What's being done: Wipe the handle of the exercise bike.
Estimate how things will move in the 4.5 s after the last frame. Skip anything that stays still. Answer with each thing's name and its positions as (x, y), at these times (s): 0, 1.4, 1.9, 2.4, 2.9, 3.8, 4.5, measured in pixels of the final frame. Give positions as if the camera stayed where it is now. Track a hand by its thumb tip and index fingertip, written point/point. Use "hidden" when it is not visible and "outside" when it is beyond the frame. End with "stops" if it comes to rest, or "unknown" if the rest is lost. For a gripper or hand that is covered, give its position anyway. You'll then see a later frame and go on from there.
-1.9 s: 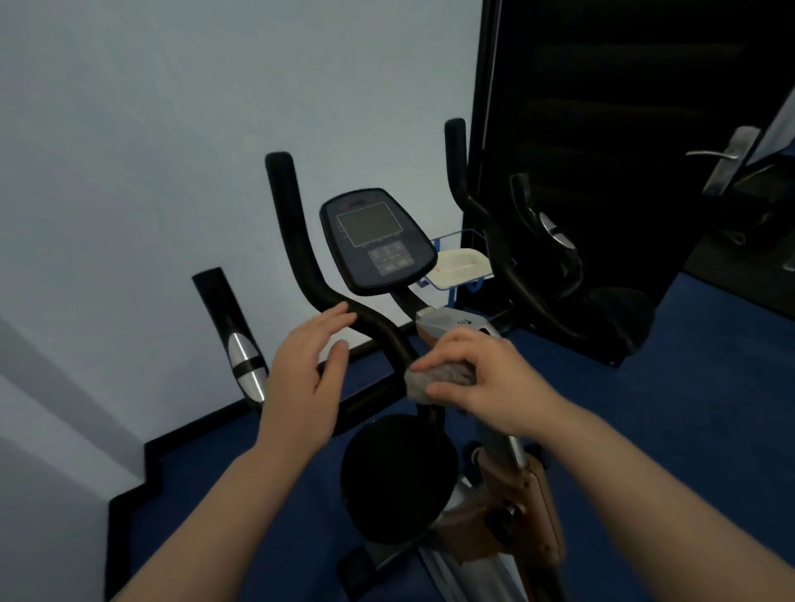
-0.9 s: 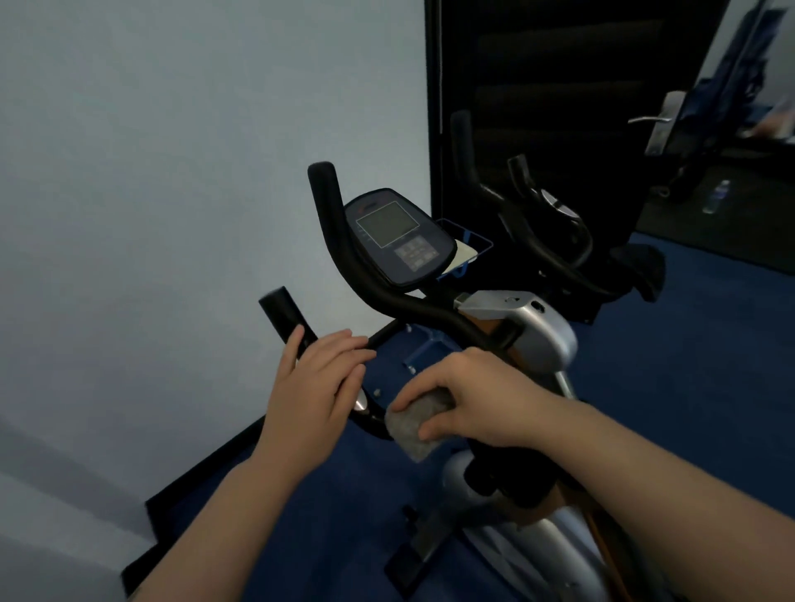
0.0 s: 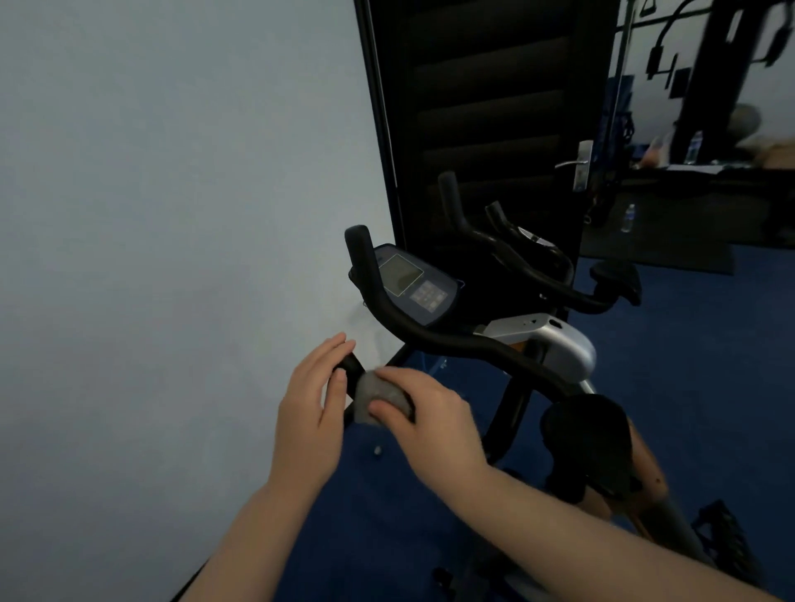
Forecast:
gray cleaning cloth: (379, 397) (424, 402) (464, 433) (504, 426) (492, 440) (518, 404) (504, 342)
left hand: (338, 369)/(352, 339) (334, 364)/(342, 332) (369, 377)/(337, 334) (423, 418)/(399, 377) (421, 428)/(395, 388) (431, 414)/(430, 381) (469, 373)/(450, 338)
right hand: (374, 403)/(373, 366) (404, 410)/(409, 388) (458, 451)/(445, 424) (512, 445)/(475, 421) (495, 456)/(460, 425) (525, 415)/(488, 391) (506, 346)/(485, 321)

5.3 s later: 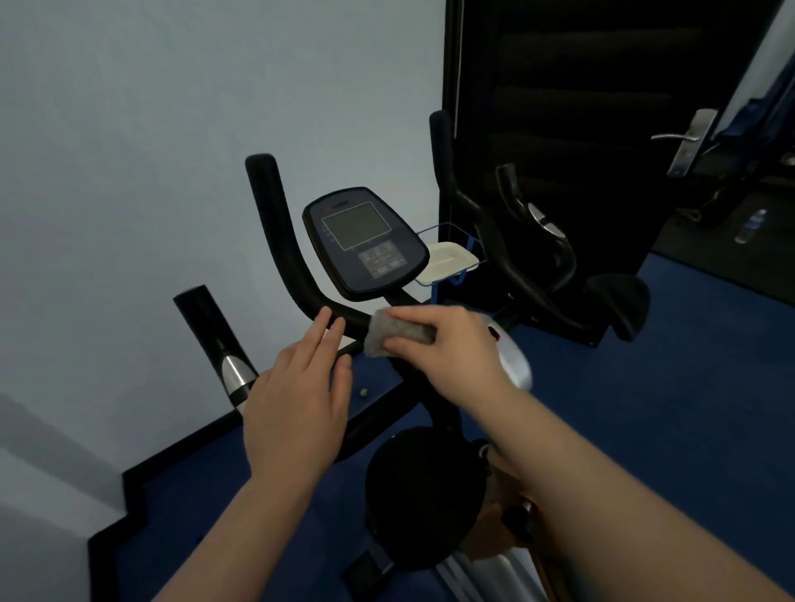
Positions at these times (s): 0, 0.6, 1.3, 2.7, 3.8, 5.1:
gray cleaning cloth: (393, 333) (401, 343) (351, 324) (299, 189) (291, 232) (362, 324)
left hand: (344, 359)/(335, 324) (321, 356)/(315, 307) (287, 344)/(296, 294) (252, 215)/(243, 155) (241, 212)/(238, 168) (285, 282)/(305, 257)
right hand: (384, 339)/(384, 304) (398, 354)/(381, 319) (348, 338)/(331, 300) (289, 181)/(275, 170) (294, 234)/(279, 200) (357, 325)/(337, 293)

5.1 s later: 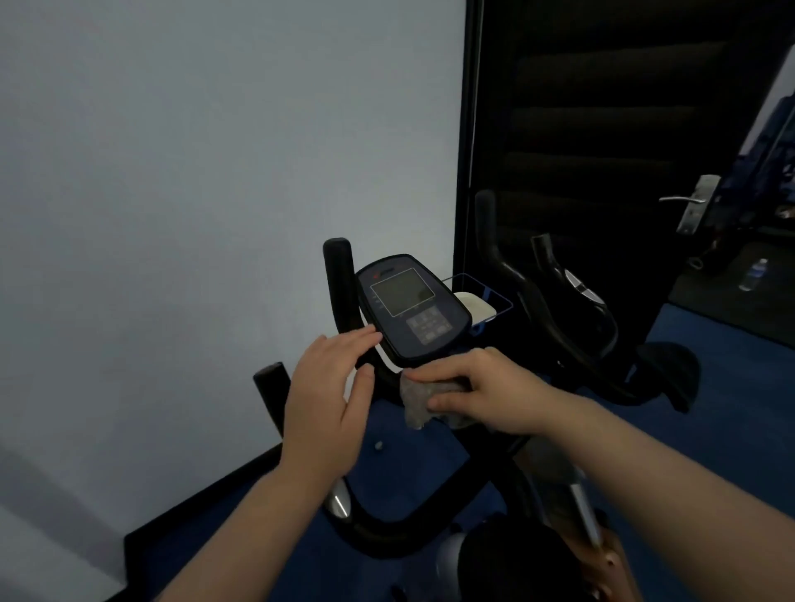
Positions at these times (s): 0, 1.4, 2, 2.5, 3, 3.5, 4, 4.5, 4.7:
gray cleaning cloth: (429, 400) (523, 418) (517, 456) (433, 468) (395, 517) (434, 484) (429, 517) (440, 506) (408, 533)
left hand: (364, 363)/(379, 337) (446, 426)/(448, 389) (457, 436)/(458, 399) (352, 454)/(373, 443) (347, 472)/(371, 463) (346, 470)/(368, 465) (342, 474)/(367, 464) (338, 473)/(367, 454) (339, 469)/(361, 449)
right hand: (424, 401)/(402, 368) (533, 436)/(517, 398) (503, 457)/(497, 432) (430, 455)/(444, 432) (383, 521)/(387, 493) (431, 474)/(435, 453) (423, 527)/(410, 499) (434, 525)/(410, 494) (406, 552)/(380, 516)

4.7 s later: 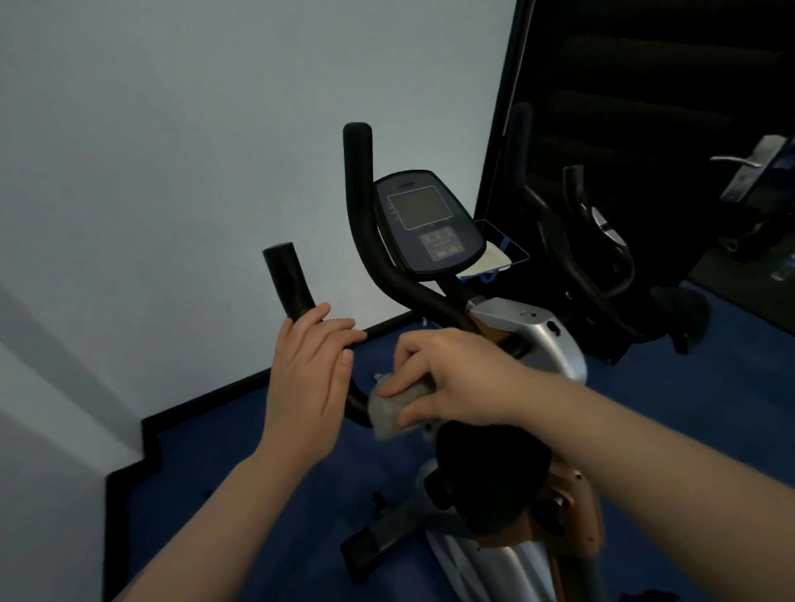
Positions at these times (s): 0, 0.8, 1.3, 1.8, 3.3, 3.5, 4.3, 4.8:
gray cleaning cloth: (396, 407) (394, 397) (329, 367) (308, 303) (383, 403) (414, 395) (438, 374) (479, 454)
left hand: (338, 344)/(361, 335) (346, 345)/(352, 306) (317, 296)/(317, 244) (265, 267)/(293, 235) (322, 316)/(336, 303) (359, 345)/(379, 342) (347, 352)/(368, 346) (439, 397)/(468, 377)
right hand: (392, 421)/(372, 391) (379, 402)/(368, 370) (318, 355)/(331, 345) (297, 307)/(292, 281) (369, 416)/(376, 393) (415, 398)/(406, 385) (441, 379)/(418, 356) (478, 484)/(473, 445)

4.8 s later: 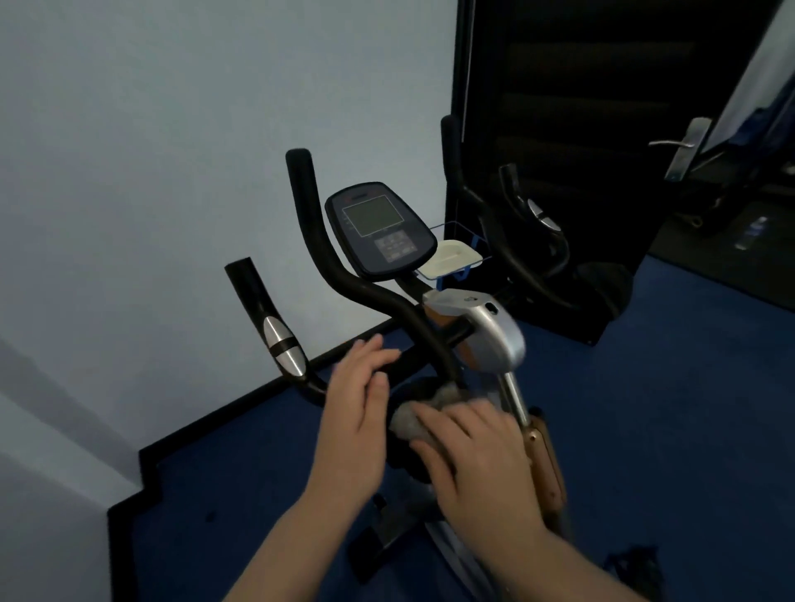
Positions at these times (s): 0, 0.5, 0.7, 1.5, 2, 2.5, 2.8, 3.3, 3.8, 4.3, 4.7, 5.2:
gray cleaning cloth: (420, 417) (429, 439) (434, 448) (429, 440) (412, 418) (471, 365) (446, 379) (436, 378) (433, 378) (431, 373) (468, 394) (481, 418)
left hand: (381, 373)/(403, 352) (394, 395)/(420, 376) (394, 398)/(420, 378) (377, 399)/(406, 375) (362, 405)/(406, 378) (386, 394)/(412, 374) (407, 394)/(421, 375) (396, 376)/(415, 393) (386, 379)/(411, 392) (382, 383)/(414, 385) stops
right hand: (420, 441)/(416, 410) (421, 434)/(418, 407) (416, 442)/(418, 416) (425, 445)/(416, 406) (418, 416)/(406, 392) (470, 349)/(468, 317) (437, 379)/(429, 367) (435, 375)/(422, 355) (435, 377)/(418, 365) (441, 369)/(422, 367) (472, 394)/(462, 368) (480, 407)/(476, 383)

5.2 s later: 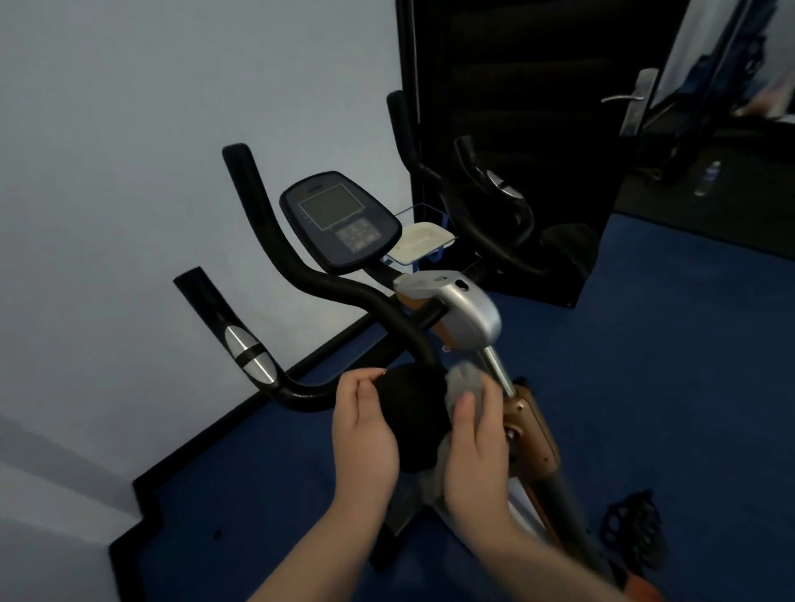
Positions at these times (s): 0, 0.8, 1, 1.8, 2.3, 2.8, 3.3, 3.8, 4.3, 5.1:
gray cleaning cloth: (461, 397) (413, 408) (422, 442) (421, 461) (387, 431) (401, 391) (426, 408) (420, 356) (436, 375) (443, 382)
left hand: (360, 379)/(389, 374) (356, 385)/(384, 369) (355, 403)/(381, 374) (354, 414)/(374, 379) (358, 416)/(391, 397) (357, 364)/(394, 374) (358, 373)/(387, 390) (367, 376)/(394, 377) (376, 380)/(399, 377) (371, 375)/(398, 381)
right hand: (458, 386)/(451, 363) (414, 405)/(409, 389) (419, 447)/(415, 430) (401, 451)/(381, 403) (372, 408)/(355, 383) (415, 404)/(394, 379) (433, 414)/(418, 386) (419, 333)/(410, 321) (440, 382)/(444, 350) (442, 391)/(449, 353)

